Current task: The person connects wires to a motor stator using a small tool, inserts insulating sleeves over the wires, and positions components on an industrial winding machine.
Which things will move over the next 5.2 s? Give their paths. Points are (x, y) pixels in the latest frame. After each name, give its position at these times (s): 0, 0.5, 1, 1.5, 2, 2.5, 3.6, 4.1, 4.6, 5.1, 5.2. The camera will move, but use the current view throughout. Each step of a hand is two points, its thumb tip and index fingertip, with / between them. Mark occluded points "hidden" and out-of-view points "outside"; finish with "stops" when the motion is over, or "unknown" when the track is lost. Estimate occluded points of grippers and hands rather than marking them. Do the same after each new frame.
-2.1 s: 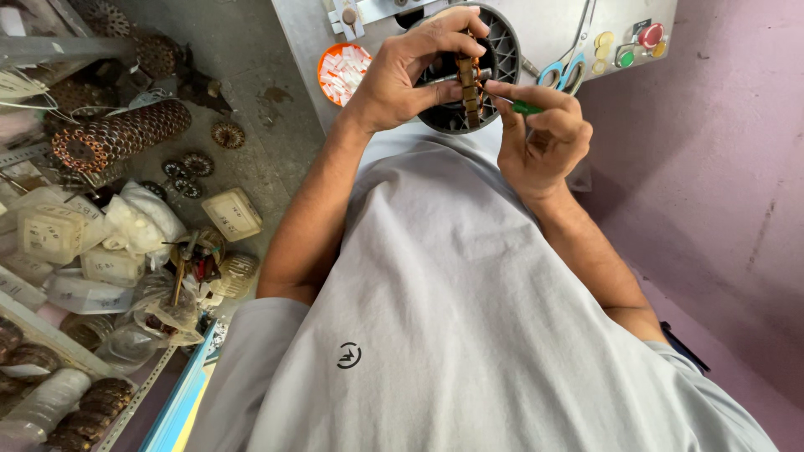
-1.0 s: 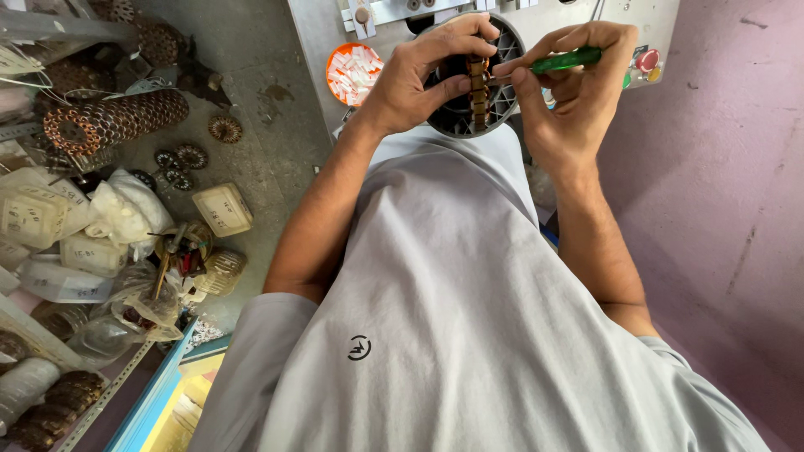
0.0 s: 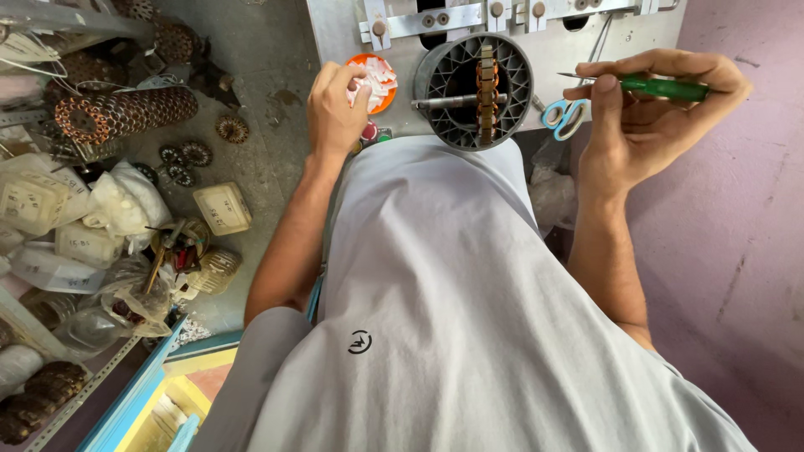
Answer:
green-handled screwdriver: (641, 85) (598, 90) (601, 92) (599, 104) (520, 136) (532, 140) (521, 134) (549, 94) (547, 68) (578, 82) (583, 99)
copper-wound stator with shaft: (486, 97) (486, 97) (486, 97) (486, 97) (486, 97) (486, 97) (484, 92) (476, 96) (457, 101) (467, 94) (472, 100)
small white insulating sleeve: hidden hidden hidden (364, 77) (469, 115) (490, 126) (499, 104) (498, 102) hidden hidden hidden
left hand: (370, 87)/(364, 76) (363, 89)/(358, 86) (371, 92)/(359, 77) (364, 82)/(364, 69) (461, 121)/(462, 103) (479, 124)/(481, 116) (476, 106)/(500, 72) (481, 107)/(501, 67) (473, 106)/(496, 65) (495, 152)/(507, 36) (493, 148)/(507, 41)
right hand: (611, 66)/(673, 68) (570, 78)/(625, 74) (573, 78)/(628, 69) (583, 83)/(611, 63) (473, 120)/(485, 110) (491, 123)/(505, 119) (504, 108)/(503, 100) (502, 109)/(506, 92) (498, 101)/(508, 83) (581, 67)/(607, 50) (579, 87)/(609, 73)

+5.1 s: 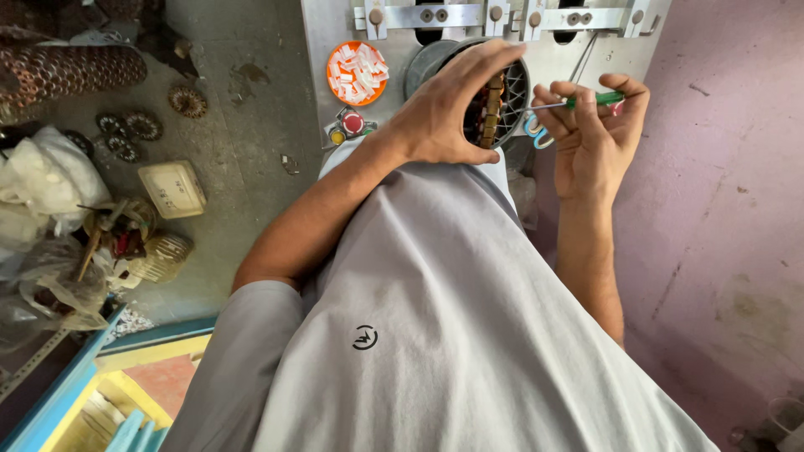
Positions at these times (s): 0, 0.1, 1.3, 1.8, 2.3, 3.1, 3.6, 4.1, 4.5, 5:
green-handled screwdriver: (582, 102) (585, 119) (532, 157) (555, 121) (538, 123) (542, 80) (568, 102) (639, 117) (568, 108) (579, 105)
left hand: (493, 162)/(523, 49) (492, 158)/(524, 55) (488, 116)/(510, 87) (497, 120)/(515, 88) (498, 120)/(520, 85) (495, 92)/(512, 71) (511, 102)/(526, 77) (393, 50)/(391, 40) (354, 74)/(351, 63) (387, 61)/(383, 56)
right hand: (587, 88)/(611, 74) (584, 107)/(611, 96) (509, 144)/(548, 175) (535, 114)/(575, 131) (529, 118)/(556, 129) (531, 82)/(573, 46) (548, 100)/(585, 91) (631, 103)/(651, 86) (556, 95)/(546, 88) (551, 87)/(552, 76)

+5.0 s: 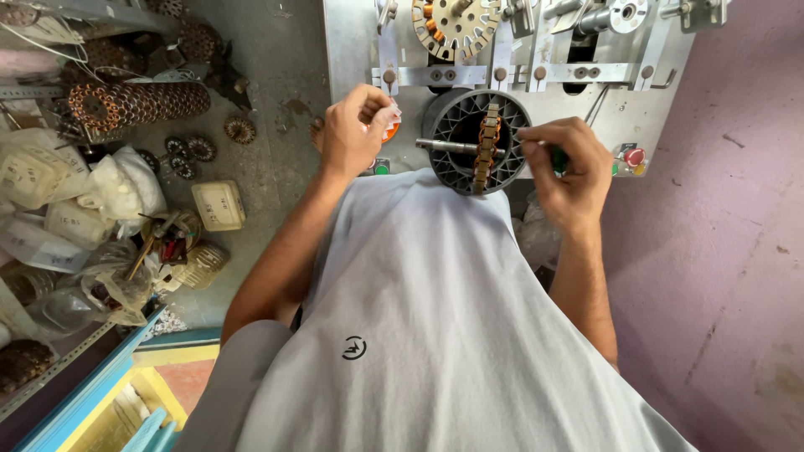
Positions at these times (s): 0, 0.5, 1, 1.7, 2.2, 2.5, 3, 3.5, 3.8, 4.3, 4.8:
green-handled screwdriver: (557, 157) (557, 136) (580, 144) (577, 143) (585, 146) (565, 171) (578, 192) (582, 172) (585, 150) (569, 123) hidden
partly wound stator disc: (455, 18) (470, 15) (472, 11) (472, 5) outside outside outside stops
small white insulating sleeve: (393, 116) (520, 110) (552, 117) (550, 116) (563, 122) (540, 147) (556, 169) (559, 149) (560, 129) (543, 110) hidden
left hand: (390, 107)/(386, 103) (478, 63)/(468, 18) (463, 48)/(471, 17) (460, 29)/(474, 1) (494, 13)/(479, 9) (494, 18)/(480, 16) (375, 130)/(377, 118) outside outside outside outside
right hand: (531, 139)/(529, 129) (528, 113)/(537, 112) (563, 115)/(568, 118) (560, 113)/(566, 118) (569, 122)/(575, 125) (550, 146)/(557, 148) (563, 170)/(569, 175) (567, 153)/(574, 153) (569, 134)/(577, 134) (549, 109)/(563, 99) (491, 48)/outside

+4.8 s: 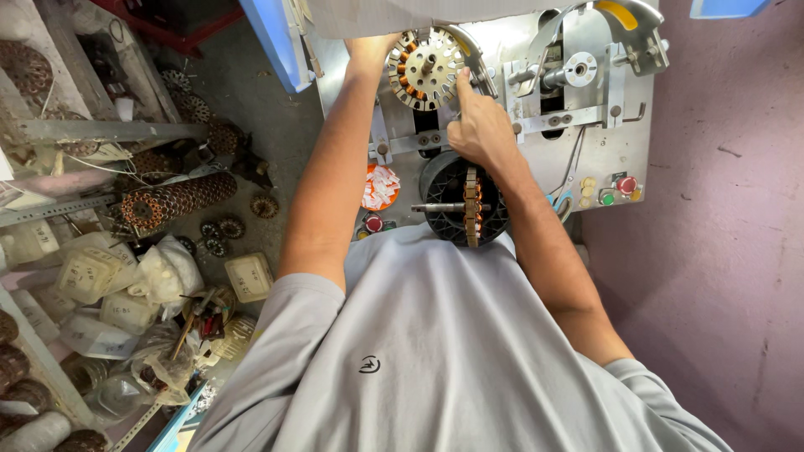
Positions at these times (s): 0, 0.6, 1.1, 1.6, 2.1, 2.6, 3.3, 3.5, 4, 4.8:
green-handled screwdriver: hidden hidden (470, 112) (544, 186) (532, 225) (525, 264) (501, 251) (509, 244) (511, 242) (500, 241)
small white insulating sleeve: hidden hidden hidden (504, 160) (494, 199) (477, 241) (474, 241) (477, 238) (480, 215) (477, 212)
left hand: (407, 15)/(391, 12) (400, 6)/(386, 5) (399, 24)/(381, 20) (387, 221)/(371, 213) (381, 233)/(369, 217) (451, 250)/(442, 233) (465, 238)/(465, 237) (459, 229)/(457, 221) (464, 218)/(478, 190) (466, 208)/(475, 193)
right hand: (462, 122)/(469, 64) (463, 129)/(472, 71) (466, 108)/(463, 70) (510, 161)/(514, 153) (501, 201)/(505, 198) (491, 242)/(494, 240) (478, 234)/(483, 232) (488, 226)/(492, 221) (483, 218)/(490, 216) (480, 217)/(478, 214)

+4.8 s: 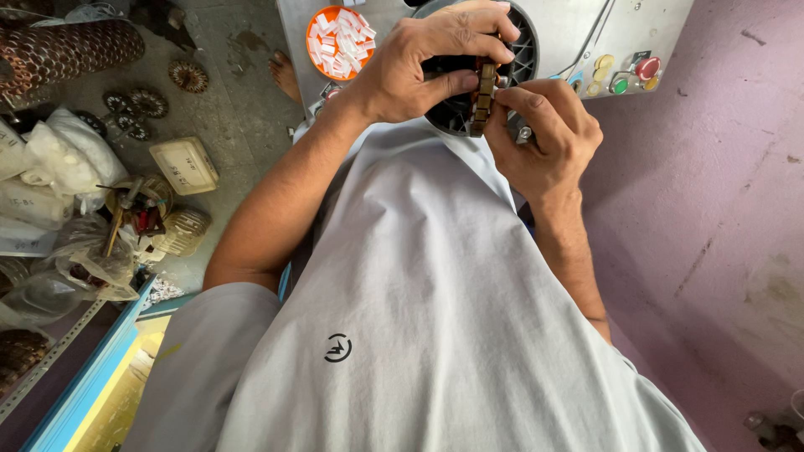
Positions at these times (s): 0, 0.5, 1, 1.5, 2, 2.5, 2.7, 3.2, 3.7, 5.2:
green-handled screwdriver: (524, 133) (565, 82) (555, 73) (616, 86) (550, 157) (512, 169) (499, 174) (506, 159) (532, 141) (624, 113)
copper-wound stator with shaft: (484, 90) (485, 87) (482, 84) (487, 80) (494, 86) (494, 87) (497, 87) (493, 90) (498, 87) (495, 76)
left hand: (482, 82)/(503, 58) (475, 96)/(502, 53) (466, 86)/(497, 47) (487, 143)/(511, 5) (488, 150)/(532, 52) (483, 97)/(516, 63) (494, 99)/(520, 65) (495, 99)/(516, 69) (502, 97)/(519, 65) (483, 73)/(494, 28)
right hand: (499, 97)/(501, 92) (497, 93)/(508, 81) (493, 82)/(515, 64) (620, 78)/(648, 56) (520, 135)/(602, 148) (492, 144)/(513, 180) (479, 157)/(482, 184) (499, 145)/(509, 158) (521, 128)/(551, 165) (591, 93)/(644, 113)

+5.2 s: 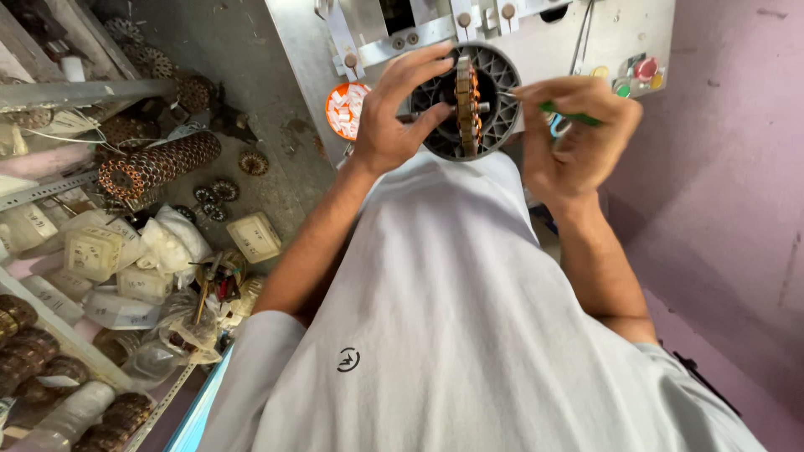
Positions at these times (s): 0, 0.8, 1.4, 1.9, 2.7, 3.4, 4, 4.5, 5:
green-handled screwdriver: (559, 110) (534, 144) (529, 177) (512, 195) (518, 147) (513, 149) (530, 114) (520, 88) (518, 116)
small white insulating sleeve: hidden hidden (349, 124) (463, 175) (479, 119) (475, 116) hidden hidden hidden
left hand: (446, 106)/(444, 70) (353, 122)/(351, 118) (349, 124)/(344, 118) (450, 172)/(448, 171) (438, 126)/(464, 79) (459, 115)/(471, 83) (458, 116)/(471, 84) (453, 124)/(465, 86) (454, 134)/(460, 64)
right hand: (531, 101)/(569, 106) (530, 122)/(528, 112) (539, 135)/(521, 126) (469, 172)/(477, 170) (483, 125)/(489, 116) (479, 121)/(482, 114) (479, 120)/(478, 105) (472, 114)/(482, 99) (507, 95)/(514, 68)

